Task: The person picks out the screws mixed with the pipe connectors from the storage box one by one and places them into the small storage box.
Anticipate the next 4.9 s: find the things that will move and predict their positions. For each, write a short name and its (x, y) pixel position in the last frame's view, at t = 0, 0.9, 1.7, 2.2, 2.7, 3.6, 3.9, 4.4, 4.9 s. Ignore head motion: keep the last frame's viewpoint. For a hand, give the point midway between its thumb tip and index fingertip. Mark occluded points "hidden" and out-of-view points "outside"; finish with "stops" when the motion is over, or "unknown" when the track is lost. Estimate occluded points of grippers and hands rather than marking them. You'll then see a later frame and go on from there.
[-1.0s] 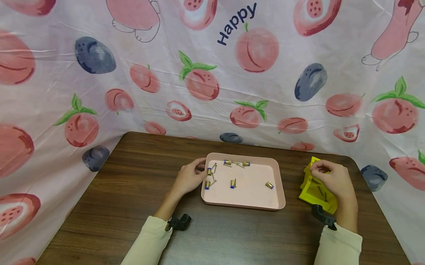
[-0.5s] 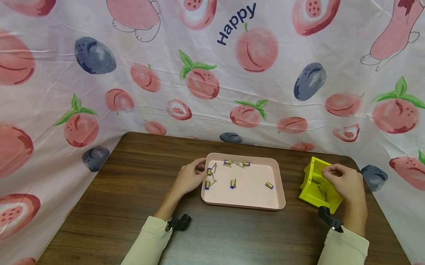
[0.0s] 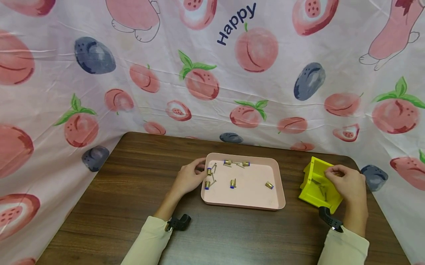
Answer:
small metal screw: (235, 182) (235, 182) (235, 182) (235, 182) (236, 184) (238, 184) (240, 182) (248, 177) (261, 173)
right hand: (319, 171) (276, 165) (239, 168) (230, 179) (230, 183) (235, 182) (238, 178) (244, 176) (256, 173)

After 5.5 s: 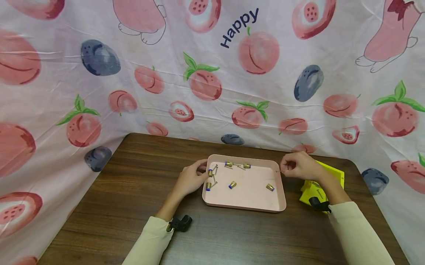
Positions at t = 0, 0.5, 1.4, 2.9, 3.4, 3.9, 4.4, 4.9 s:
small metal screw: (279, 172) (293, 172) (322, 177) hidden hidden hidden hidden hidden
right hand: (275, 171) (290, 172) (315, 176) (290, 167) (268, 164) (251, 160) (238, 164) (235, 168)

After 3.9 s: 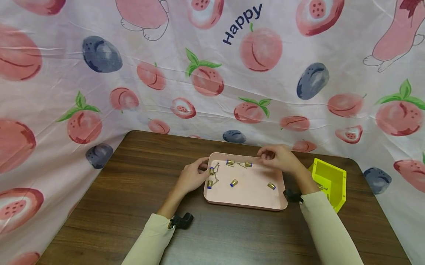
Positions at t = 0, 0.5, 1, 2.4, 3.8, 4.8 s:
small metal screw: (243, 166) (243, 166) (243, 165) (241, 170) (268, 164) (305, 166)
right hand: (252, 158) (239, 163) (237, 166) (238, 168) (263, 164) (302, 167)

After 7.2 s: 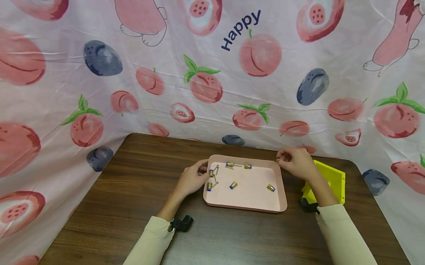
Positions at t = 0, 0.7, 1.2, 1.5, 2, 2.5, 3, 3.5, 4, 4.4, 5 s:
small metal screw: (238, 166) (238, 166) (238, 166) (238, 165) (237, 168) (235, 175) (237, 176) (243, 176) (248, 173) (254, 171) (267, 168)
right hand: (271, 160) (242, 160) (232, 166) (232, 167) (231, 169) (232, 173) (234, 176) (240, 175) (244, 173) (248, 172) (261, 169)

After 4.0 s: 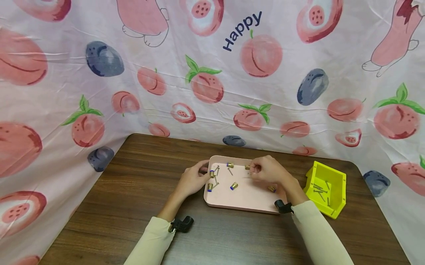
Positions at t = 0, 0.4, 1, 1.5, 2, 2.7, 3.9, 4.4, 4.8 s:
small metal screw: (249, 174) (254, 171) (267, 169) (284, 169) (301, 171) (321, 176) hidden hidden hidden
right hand: (245, 174) (249, 172) (262, 169) (279, 170) (296, 172) (314, 177) (300, 171) (278, 166) (263, 164)

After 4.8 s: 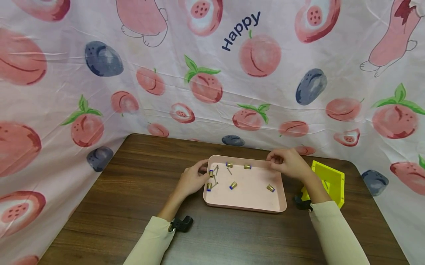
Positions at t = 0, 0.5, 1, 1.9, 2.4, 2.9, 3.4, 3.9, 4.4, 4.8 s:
small metal screw: (230, 171) (230, 171) (230, 171) (228, 170) (226, 175) (228, 174) (234, 172) (243, 170) (254, 168) (264, 167)
right hand: (261, 163) (244, 163) (230, 164) (222, 171) (222, 172) (225, 174) (231, 171) (239, 171) (248, 169) (260, 167)

